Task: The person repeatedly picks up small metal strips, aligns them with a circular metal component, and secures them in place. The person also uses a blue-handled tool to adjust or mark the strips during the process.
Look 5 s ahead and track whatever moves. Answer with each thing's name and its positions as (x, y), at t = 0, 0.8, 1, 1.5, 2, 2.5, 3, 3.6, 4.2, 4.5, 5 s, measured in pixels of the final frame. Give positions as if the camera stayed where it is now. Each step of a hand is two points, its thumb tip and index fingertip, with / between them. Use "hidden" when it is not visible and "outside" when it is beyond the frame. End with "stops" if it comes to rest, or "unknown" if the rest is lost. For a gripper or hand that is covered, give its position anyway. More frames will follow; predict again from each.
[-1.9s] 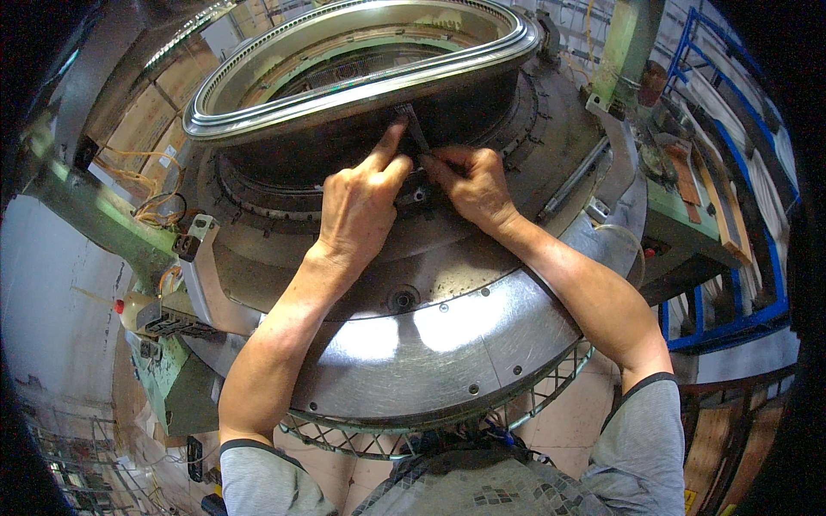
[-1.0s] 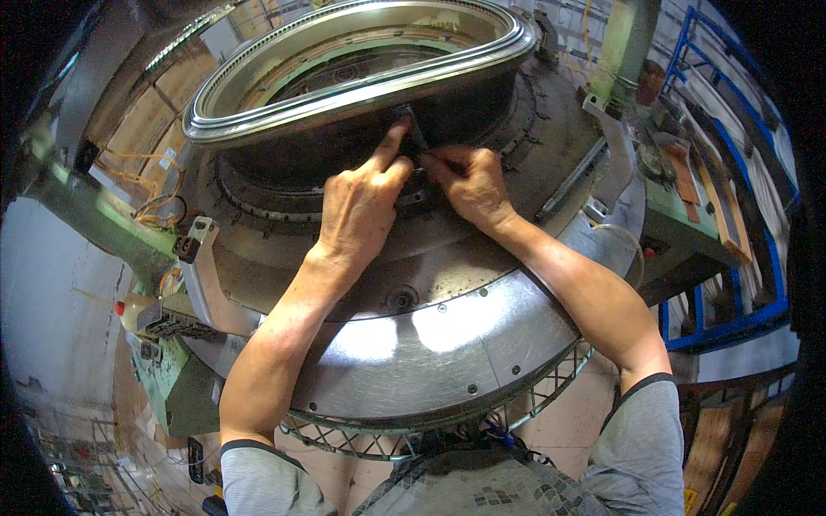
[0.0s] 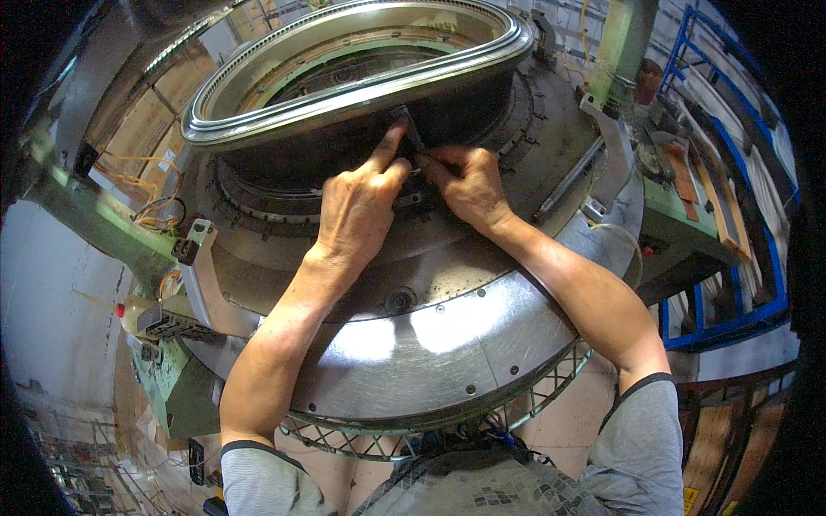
bunch of thin metal strips: (410, 129) (413, 129) (413, 128) (413, 129) (407, 140) (414, 168) (417, 173) (409, 128) (403, 132) (396, 135) (381, 142)
left hand: (377, 184)/(395, 173) (380, 181)/(396, 172) (382, 181)/(398, 172) (382, 180)/(400, 171) (351, 175)/(395, 150) (364, 183)/(405, 149) (368, 185)/(410, 148) (352, 155)/(376, 123) (354, 153)/(377, 126) (357, 148)/(358, 148) (352, 192)/(366, 168)
right hand: (421, 161)/(422, 161) (421, 160)/(422, 161) (422, 160)/(423, 159) (424, 159)/(424, 158) (408, 164)/(414, 164) (430, 204)/(431, 208) (435, 203)/(434, 204) (404, 147)/(427, 144) (415, 126)/(406, 127) (413, 123)/(398, 118) (409, 121)/(392, 115)

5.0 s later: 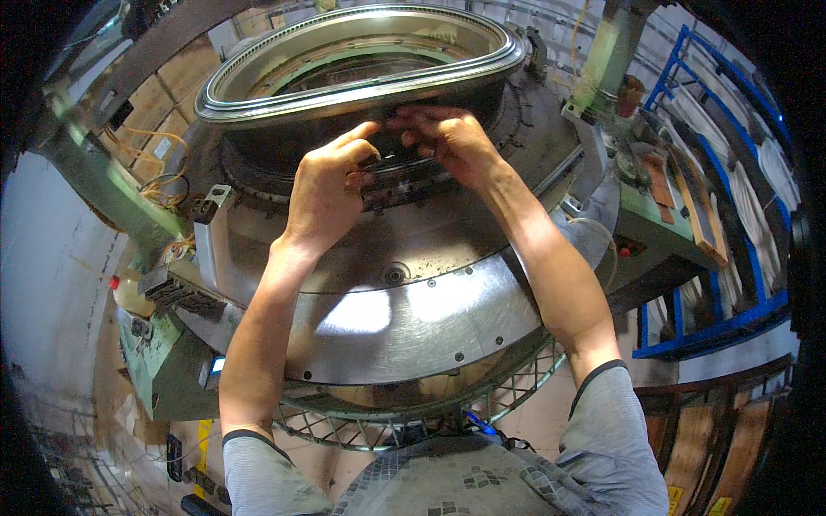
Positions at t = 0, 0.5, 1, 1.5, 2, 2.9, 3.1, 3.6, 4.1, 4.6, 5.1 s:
bunch of thin metal strips: (386, 134) (355, 147) (355, 154) (362, 160) (362, 159) (425, 126) stops
left hand: (358, 175)/(373, 154) (368, 161)/(367, 142) (367, 168)/(361, 158) (369, 180)/(365, 164) (367, 173)/(369, 164) (412, 160)/(417, 148) (395, 170)/(412, 159) (397, 177)/(410, 168) (399, 181)/(409, 174) stops
right hand: (412, 118)/(396, 113) (419, 117)/(421, 122) (392, 174)/(392, 173) (378, 203)/(372, 188) (378, 196)/(374, 193) (431, 155)/(428, 158) stops

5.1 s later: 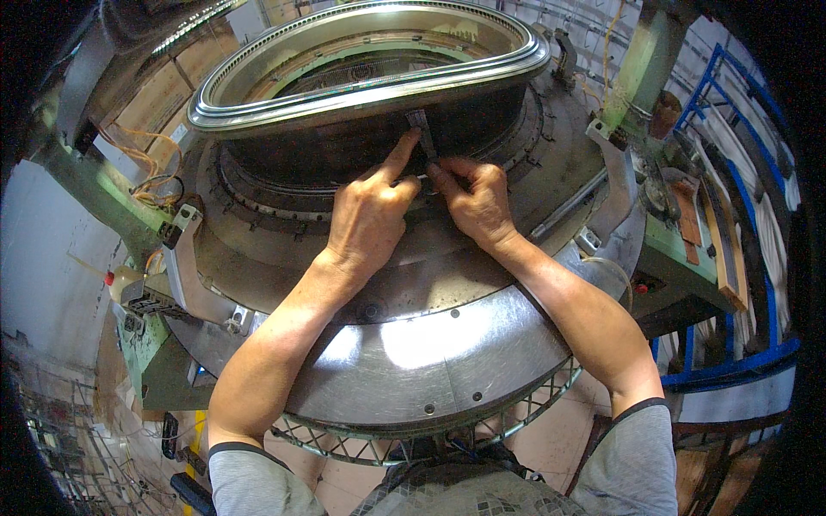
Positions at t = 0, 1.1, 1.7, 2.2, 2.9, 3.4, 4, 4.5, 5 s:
bunch of thin metal strips: (423, 135) (424, 134) (424, 135) (424, 134) (424, 134) (424, 135) (420, 145) (424, 177) (421, 144)
left hand: (390, 199)/(402, 194) (393, 197)/(403, 194) (392, 196)/(402, 194) (390, 195)/(398, 196) (388, 196)/(411, 188) (382, 191)/(404, 173) (369, 182)/(418, 126) (380, 201)/(385, 204) (369, 168)/(410, 129)
right hand: (431, 170)/(433, 169) (432, 171)/(433, 170) (434, 171)/(435, 169) (431, 167)/(434, 164) (433, 168)/(432, 167) (431, 175)/(435, 173) (421, 194)/(425, 186) (445, 222)/(441, 219) (423, 183)/(428, 181)

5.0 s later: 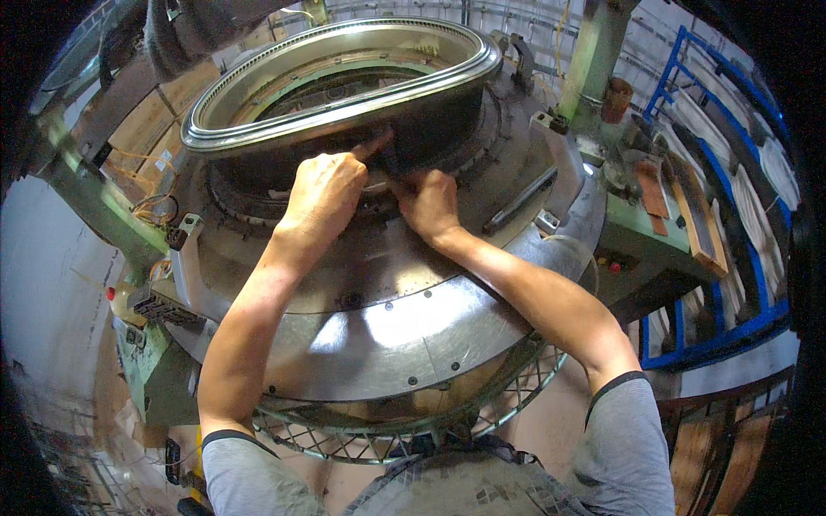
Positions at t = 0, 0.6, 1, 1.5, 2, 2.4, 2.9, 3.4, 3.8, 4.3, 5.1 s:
bunch of thin metal strips: (388, 152) (386, 136) (365, 161) (357, 167) (359, 169) (360, 159) (392, 155) (398, 146) (405, 140) stops
left hand: (344, 176)/(378, 140) (343, 170)/(379, 123) (344, 192)/(349, 180) (345, 195)/(350, 179) (350, 189)/(352, 168) (374, 168)/(366, 162) (406, 168)/(396, 156) (405, 171)/(397, 159) (396, 195)/(403, 172) stops
right hand: (394, 187)/(398, 185) (382, 142)/(411, 143) (380, 144)/(375, 150) (392, 128)/(380, 127) (385, 144)/(381, 146) (382, 195)/(380, 186) (405, 188)/(411, 200) (411, 182)/(406, 186) (418, 172)/(413, 170) stops

